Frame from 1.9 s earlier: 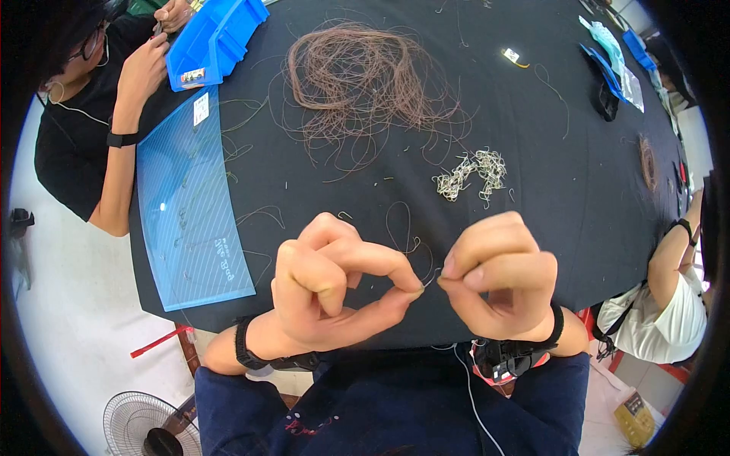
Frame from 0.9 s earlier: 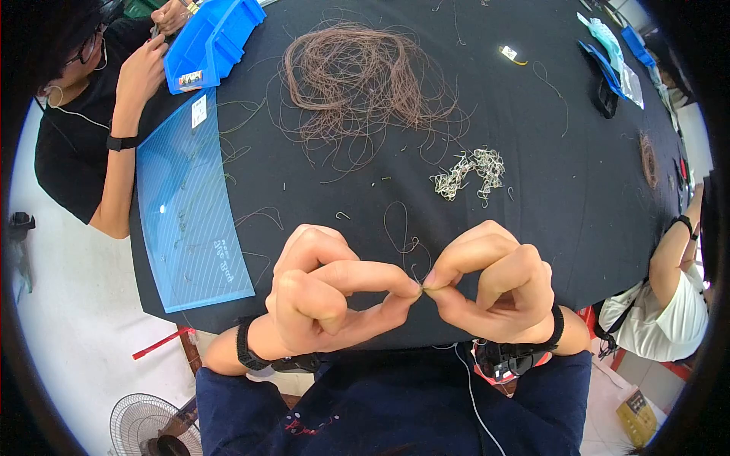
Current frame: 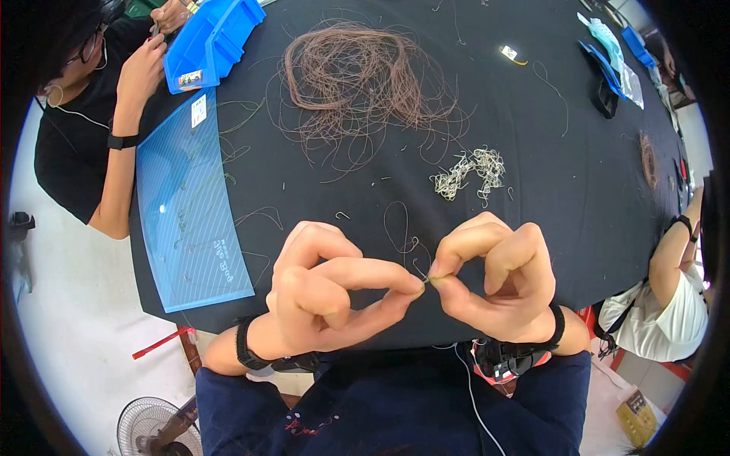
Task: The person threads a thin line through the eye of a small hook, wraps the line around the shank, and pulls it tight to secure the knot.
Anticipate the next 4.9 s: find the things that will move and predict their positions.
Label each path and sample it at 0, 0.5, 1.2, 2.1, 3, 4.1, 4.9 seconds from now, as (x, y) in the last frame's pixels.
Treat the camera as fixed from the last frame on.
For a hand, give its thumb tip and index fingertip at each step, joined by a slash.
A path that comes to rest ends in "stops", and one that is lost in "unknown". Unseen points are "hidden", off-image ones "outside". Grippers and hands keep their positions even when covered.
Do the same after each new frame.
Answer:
left hand: (398, 282)/(349, 300) (403, 274)/(356, 300) (405, 275)/(360, 299) (411, 280)/(350, 242) (415, 285)/(351, 249) (415, 275)/(351, 249) (419, 282)/(356, 253)
right hand: (434, 275)/(484, 279) (431, 272)/(480, 280) (431, 274)/(479, 281) (430, 293)/(464, 298) (429, 290)/(464, 303) (429, 277)/(458, 289) (432, 281)/(467, 295)

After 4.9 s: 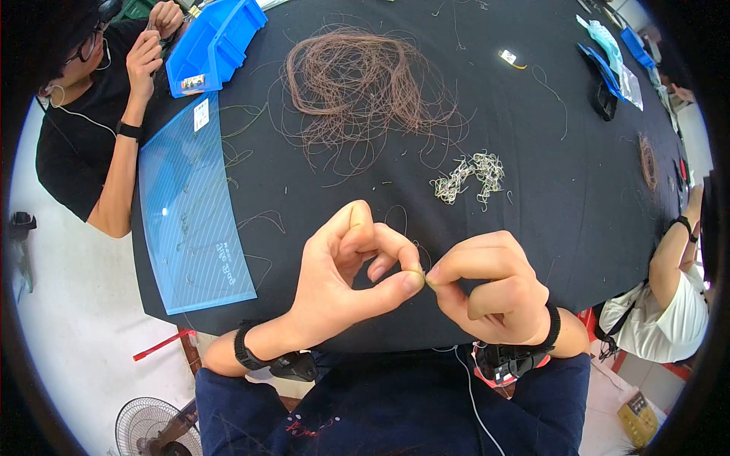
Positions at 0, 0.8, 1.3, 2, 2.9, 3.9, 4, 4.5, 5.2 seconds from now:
left hand: (417, 282)/(355, 254) (415, 278)/(353, 250) (416, 276)/(354, 251) (413, 272)/(350, 247) (415, 274)/(352, 249) (415, 280)/(353, 260) (416, 281)/(352, 259) (411, 281)/(346, 263) (403, 276)/(339, 247)
right hand: (430, 281)/(464, 295) (426, 281)/(464, 290) (426, 282)/(463, 290) (430, 280)/(469, 292) (426, 280)/(463, 289) (429, 284)/(466, 294) (428, 285)/(464, 294) (427, 288)/(461, 298) (433, 265)/(477, 273)

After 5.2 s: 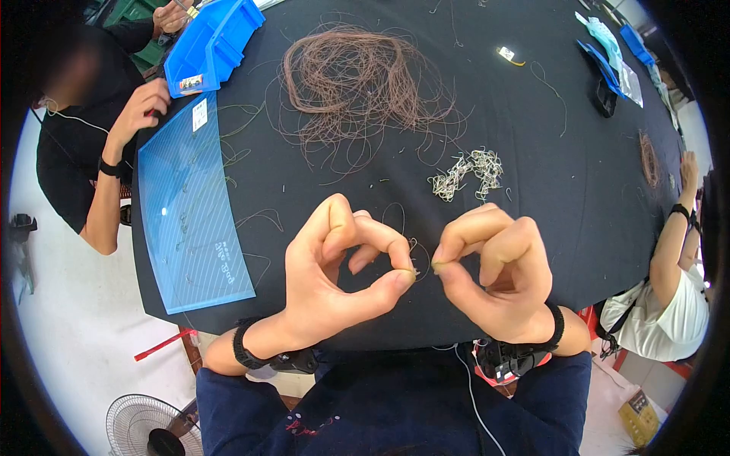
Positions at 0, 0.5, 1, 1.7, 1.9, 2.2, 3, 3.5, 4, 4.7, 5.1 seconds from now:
thin green line: (412, 271) (416, 273) (419, 278) stops
left hand: (405, 279)/(341, 251) (405, 280)/(341, 252) (406, 282)/(340, 254) (414, 281)/(348, 261) (415, 282)/(349, 261) (409, 284)/(345, 263) (407, 282)/(343, 268) (409, 285)/(344, 272) (410, 283)/(346, 275) unknown
right hand: (435, 268)/(480, 276) (422, 284)/(452, 290) (429, 282)/(459, 291) (436, 301)/(454, 295) (438, 309)/(451, 295) (432, 308)/(447, 296) (426, 285)/(450, 293) (436, 281)/(465, 294) (435, 308)/(449, 296) (430, 294)/(446, 295) (434, 294)/(450, 293)

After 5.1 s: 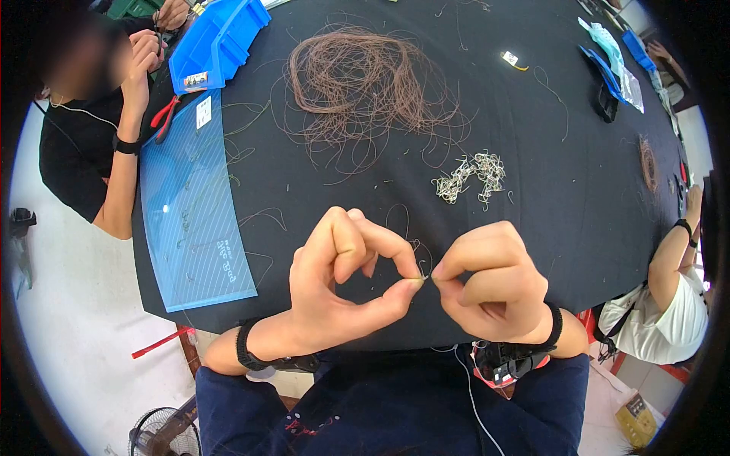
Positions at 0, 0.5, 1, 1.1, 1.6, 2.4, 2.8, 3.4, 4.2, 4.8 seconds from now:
left hand: (411, 283)/(353, 266) (404, 282)/(353, 282) (405, 283)/(353, 283) (405, 284)/(354, 284) (403, 278)/(351, 288) (400, 274)/(351, 286) (397, 276)/(352, 283) (397, 276)/(352, 283) (414, 277)/(354, 246) (415, 279)/(356, 249)
right hand: (436, 291)/(452, 290) (434, 306)/(443, 293) (436, 307)/(444, 292) (437, 310)/(447, 294) (437, 310)/(446, 294) (435, 300)/(447, 289) (428, 287)/(447, 288) (429, 285)/(436, 280) (421, 275)/(432, 259) (431, 274)/(439, 265)

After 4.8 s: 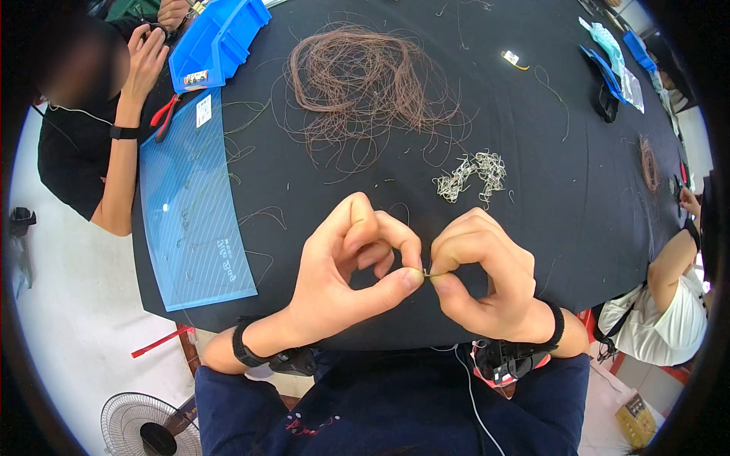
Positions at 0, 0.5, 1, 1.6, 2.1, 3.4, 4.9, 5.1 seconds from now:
thin green line: (428, 275) (418, 268) (422, 274) (422, 274) (423, 273) (421, 269) (415, 265) (416, 266)
right hand: (432, 273)/(440, 264) (427, 292)/(450, 286) (425, 292)/(453, 291) (425, 293)/(460, 296) (425, 284)/(464, 292) (427, 286)/(450, 284) (421, 265)/(427, 256) (423, 266)/(427, 258)

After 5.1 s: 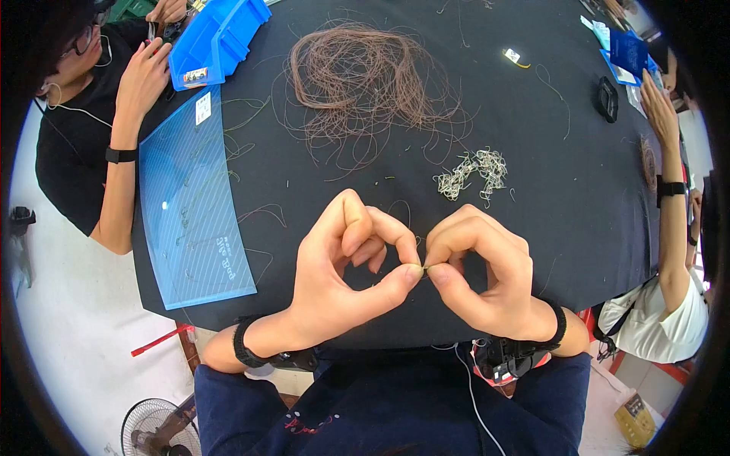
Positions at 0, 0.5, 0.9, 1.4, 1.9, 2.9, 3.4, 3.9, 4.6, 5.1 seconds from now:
left hand: (413, 273)/(356, 247) (410, 274)/(358, 275) (410, 274)/(357, 277) (407, 272)/(356, 277) (407, 271)/(342, 260) (402, 273)/(342, 258) (399, 268)/(337, 241) (398, 271)/(336, 238) (400, 271)/(338, 241) (403, 270)/(338, 244)
right hand: (431, 268)/(435, 260) (437, 270)/(445, 264) (433, 274)/(441, 267) (432, 274)/(437, 267) (434, 269)/(437, 261) (427, 267)/(429, 257) (422, 286)/(444, 274) (419, 276)/(440, 272) (419, 276)/(445, 274) (426, 268)/(462, 276)

